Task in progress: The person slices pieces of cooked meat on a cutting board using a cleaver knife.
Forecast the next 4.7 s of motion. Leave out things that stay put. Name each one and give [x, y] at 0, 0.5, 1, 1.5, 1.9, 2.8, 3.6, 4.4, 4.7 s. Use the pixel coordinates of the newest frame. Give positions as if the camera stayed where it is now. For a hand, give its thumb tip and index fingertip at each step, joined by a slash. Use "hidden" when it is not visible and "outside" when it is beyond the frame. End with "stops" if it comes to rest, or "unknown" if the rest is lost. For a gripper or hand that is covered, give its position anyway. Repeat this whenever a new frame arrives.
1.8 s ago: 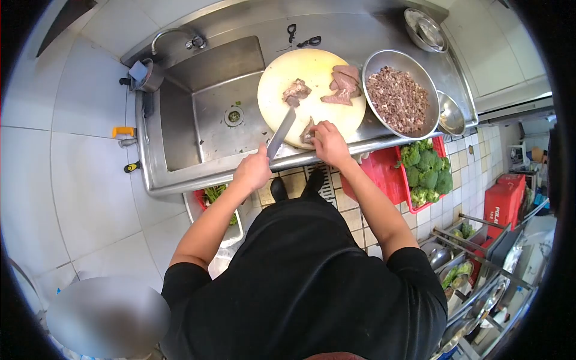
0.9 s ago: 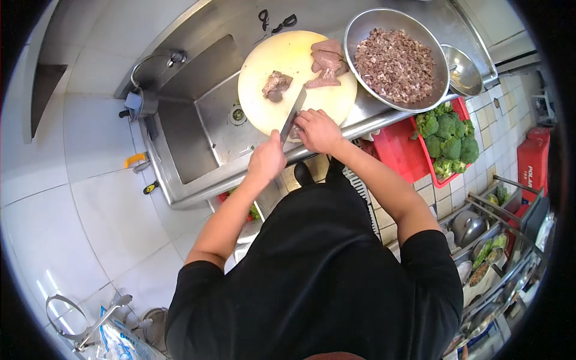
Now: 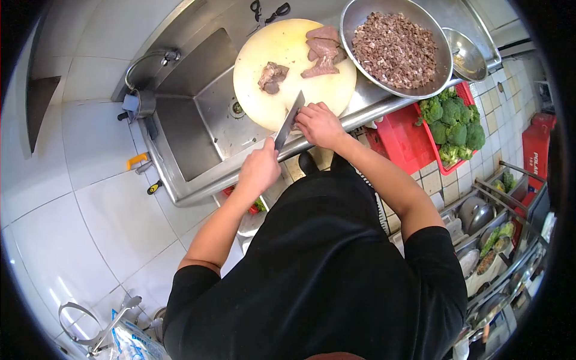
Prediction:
steel cleaver: [289, 121] [297, 107] [297, 118] [291, 99] [261, 85] [264, 120] [280, 109] [286, 107] [285, 105]
small piece of cooked meat: [296, 124] [296, 124] [290, 119] [294, 125] [269, 133] [281, 113] stops
flat slice of cooked meat: [320, 69] [320, 69] [320, 69] [320, 69] [320, 69] [321, 64] [306, 87] hidden hidden
left hand: [278, 149]/[271, 143] [283, 143]/[276, 138] [287, 149]/[279, 145] [280, 126]/[273, 124] [253, 121]/[248, 118] [243, 154]/[235, 147] [268, 133]/[263, 127] [272, 133]/[266, 122] [269, 128]/[263, 120]
right hand: [300, 126]/[301, 121] [304, 128]/[304, 124] [308, 127]/[307, 125] [301, 123]/[302, 122] [284, 129]/[277, 123] [309, 84]/[300, 76] [307, 96]/[307, 91] [302, 116]/[316, 91] [291, 101]/[296, 96]

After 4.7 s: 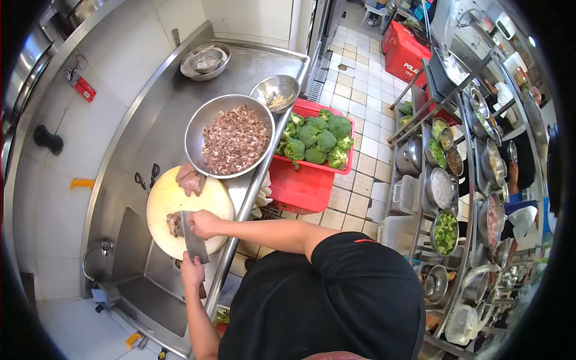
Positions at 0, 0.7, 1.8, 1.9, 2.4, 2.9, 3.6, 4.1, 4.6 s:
steel cleaver: [193, 236] [196, 242] [195, 244] [195, 244] [197, 234] [198, 245] stops
flat slice of cooked meat: hidden [208, 244] [203, 238] [202, 239] [195, 242] [194, 242] [190, 246] [191, 246] [189, 251]
left hand: [195, 257]/[189, 255] [197, 264]/[190, 259] [199, 267]/[193, 264] [199, 267]/[193, 264] [198, 260]/[193, 258] [198, 268]/[193, 263] [198, 266]/[193, 262] [196, 267]/[191, 263] [199, 271]/[194, 267]
right hand: [193, 230]/[195, 225] [213, 238]/[208, 228] [215, 234]/[208, 230] [215, 235]/[208, 234] [209, 233]/[208, 229] [210, 235]/[208, 229] [210, 234]/[209, 229] [211, 233]/[211, 230] [211, 239]/[211, 236]

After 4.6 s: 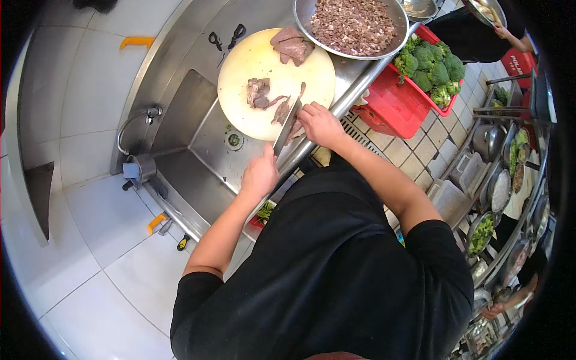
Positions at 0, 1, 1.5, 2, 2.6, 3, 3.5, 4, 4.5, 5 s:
steel cleaver: [287, 126] [281, 103] [248, 106] [237, 119] [249, 117] [246, 130] [254, 118] [242, 125] [255, 115] [245, 119]
flat slice of cooked meat: [295, 129] [288, 130] [271, 140] [271, 140] [271, 140] [279, 144] [282, 129] [271, 130] [284, 117] [281, 124]
large steel bowl of diced meat: [351, 22] [351, 22] [351, 22] outside stops
left hand: [276, 156]/[269, 150] [269, 132]/[263, 129] [242, 138]/[236, 136] [236, 150]/[232, 147] [246, 148]/[241, 147] [245, 159]/[243, 157] [250, 148]/[249, 143] [243, 152]/[242, 152] [249, 146]/[246, 142] [243, 148]/[242, 142]
right hand: [304, 121]/[304, 118] [297, 130]/[297, 117] [335, 74]/[350, 77] [315, 51]/[337, 44] [316, 67]/[331, 49] [292, 132]/[286, 119] [289, 122]/[289, 114] [276, 119]/[274, 110] [307, 110]/[301, 94] [283, 129]/[282, 121]

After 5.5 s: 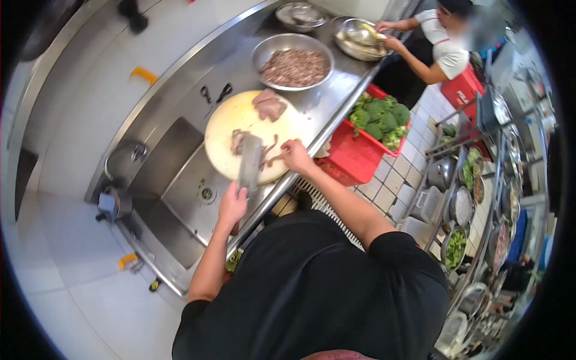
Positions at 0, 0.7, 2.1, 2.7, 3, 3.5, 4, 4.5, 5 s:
steel cleaver: [250, 165] [254, 166] [255, 168] [261, 164] [259, 168] [261, 168] [238, 147] [236, 138] [229, 148]
flat slice of cooked meat: [273, 160] [268, 159] [267, 148] [273, 161] [266, 168] [267, 167] [263, 155] stops
left hand: [244, 189]/[241, 181] [248, 190]/[243, 187] [247, 193]/[242, 189] [250, 189]/[245, 187] [251, 191]/[245, 189] [251, 190]/[246, 188] [231, 172]/[225, 173] [228, 162]/[223, 161] [220, 169]/[217, 169]
right hand: [282, 155]/[283, 148] [276, 162]/[273, 154] [281, 154]/[278, 154] [278, 164]/[276, 159] [274, 164]/[273, 161] [276, 164]/[274, 161] [269, 160]/[267, 146] [259, 154]/[256, 145] [276, 135]/[276, 134]

